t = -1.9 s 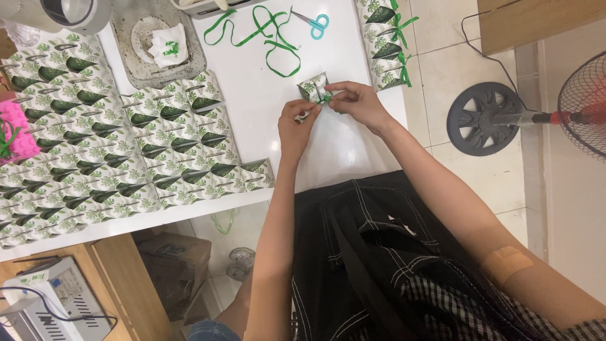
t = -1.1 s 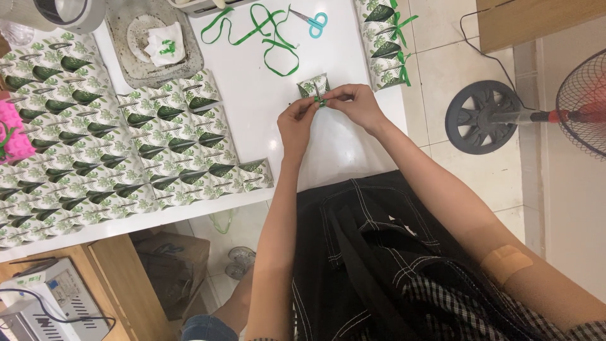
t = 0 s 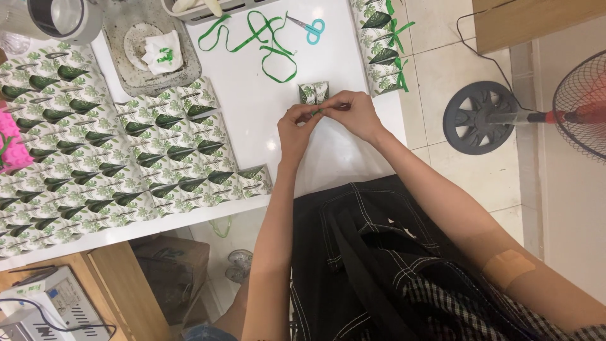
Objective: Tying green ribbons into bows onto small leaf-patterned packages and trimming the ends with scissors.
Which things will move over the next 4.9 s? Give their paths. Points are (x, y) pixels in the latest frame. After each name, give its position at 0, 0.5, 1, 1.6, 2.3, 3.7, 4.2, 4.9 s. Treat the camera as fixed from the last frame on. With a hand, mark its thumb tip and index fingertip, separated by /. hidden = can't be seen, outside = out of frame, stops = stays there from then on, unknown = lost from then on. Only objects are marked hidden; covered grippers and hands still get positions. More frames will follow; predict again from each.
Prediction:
left hand: (322, 113)/(318, 108) (321, 115)/(319, 108) (318, 120)/(318, 114) (320, 120)/(320, 114) (316, 116)/(314, 111) (316, 115)/(305, 107) stops
right hand: (325, 111)/(322, 106) (329, 109)/(324, 101) (324, 108)/(322, 106) (320, 109)/(324, 109) (319, 107)/(324, 109) (318, 121)/(316, 103) (320, 118)/(317, 103) (320, 114)/(319, 109)

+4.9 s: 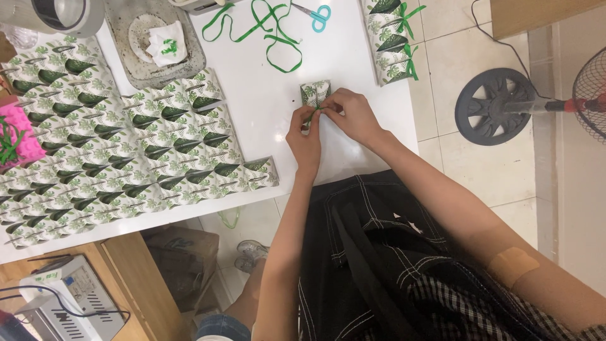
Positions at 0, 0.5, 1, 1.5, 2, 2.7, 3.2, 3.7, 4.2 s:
left hand: (317, 112)/(312, 108) (318, 113)/(316, 108) (317, 116)/(314, 109) (316, 114)/(313, 112) (316, 115)/(315, 113) (316, 118)/(316, 115) (315, 117)/(316, 114) (311, 112)/(315, 116) (312, 117)/(317, 120)

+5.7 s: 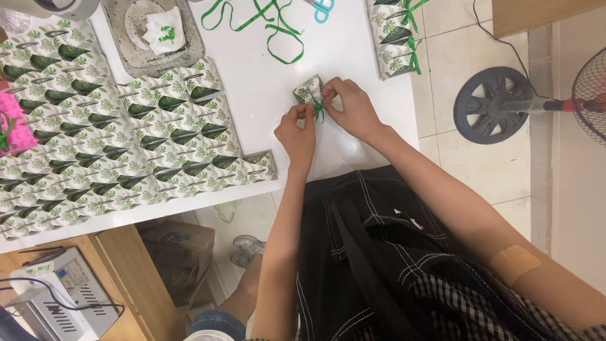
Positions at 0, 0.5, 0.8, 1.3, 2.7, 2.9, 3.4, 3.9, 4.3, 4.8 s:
left hand: (311, 106)/(310, 109) (306, 105)/(305, 106) (304, 104)/(303, 107) (303, 106)/(302, 108) (320, 105)/(303, 83) (323, 102)/(304, 83) (323, 101)/(306, 82) (323, 102)/(307, 82) (323, 103)/(310, 81) (324, 106)/(312, 82)
right hand: (327, 107)/(327, 95) (326, 101)/(328, 91) (329, 99)/(336, 87) (332, 96)/(342, 86) (329, 99)/(325, 100) (327, 103)/(324, 102) (326, 107)/(324, 108) (331, 108)/(330, 105) (331, 101)/(325, 89) (331, 104)/(330, 100)

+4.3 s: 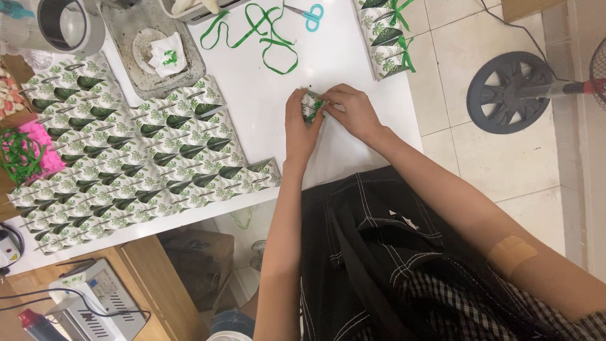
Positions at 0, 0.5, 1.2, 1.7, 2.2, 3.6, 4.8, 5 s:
left hand: (319, 110)/(304, 89) (321, 112)/(307, 90) (321, 115)/(309, 91) (311, 128)/(284, 110) (307, 128)/(294, 114) (302, 120)/(301, 119) (314, 109)/(308, 89) (304, 107)/(314, 92)
right hand: (327, 107)/(319, 96) (327, 110)/(327, 106) (334, 111)/(332, 109) (322, 93)/(312, 90) (318, 110)/(309, 103) (322, 109)/(319, 105) (334, 99)/(334, 96) (333, 99)/(331, 97)

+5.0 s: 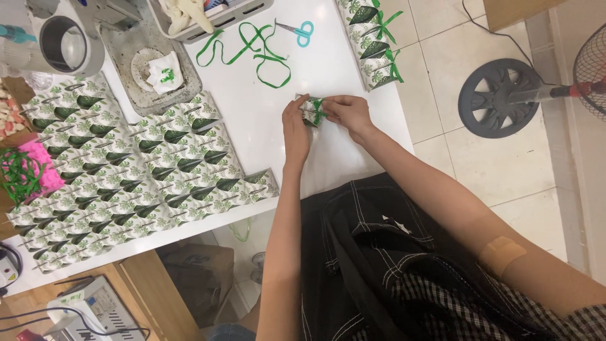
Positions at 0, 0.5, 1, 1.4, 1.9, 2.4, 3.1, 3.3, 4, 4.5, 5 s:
small leaf-patterned package with green ribbon: (312, 111) (308, 108) (311, 109) (311, 110) (310, 109) (310, 108) (338, 122) (370, 124) (293, 146) (299, 159) (299, 159)
left hand: (297, 112)/(307, 98) (319, 115)/(306, 96) (320, 110)/(308, 97) (321, 110)/(307, 97) (320, 111)/(308, 97) (328, 129)/(297, 91) (338, 140)/(326, 112) (367, 142)/(352, 109) (308, 153)/(276, 152) (281, 153)/(275, 154) (295, 143)/(297, 144)
right hand: (326, 103)/(324, 102) (332, 102)/(332, 104) (325, 105)/(329, 98) (325, 106)/(335, 100) (327, 105)/(339, 100) (340, 102)/(341, 97) (367, 128)/(360, 114) (398, 125)/(386, 120) (341, 108)/(335, 108) (301, 47)/(294, 31) (303, 53)/(316, 44)

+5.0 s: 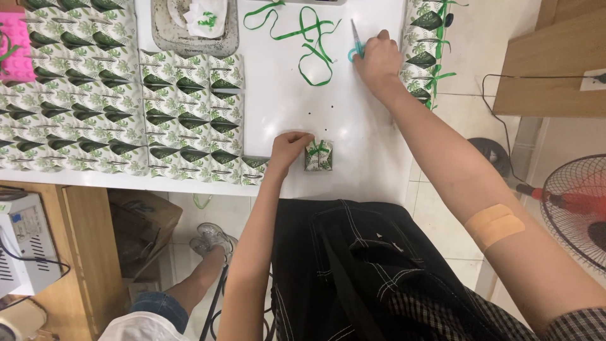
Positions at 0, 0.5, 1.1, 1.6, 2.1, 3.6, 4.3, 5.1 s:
small scissors with light blue handles: (358, 45) (346, 70) (343, 120) (338, 132) stops
right hand: (354, 56)/(369, 55) (352, 81)/(363, 72) (342, 120)/(347, 127) (338, 132)/(339, 143) (341, 132)/(343, 144) (336, 132)/(347, 139) (339, 131)/(342, 142) (335, 132)/(347, 137)

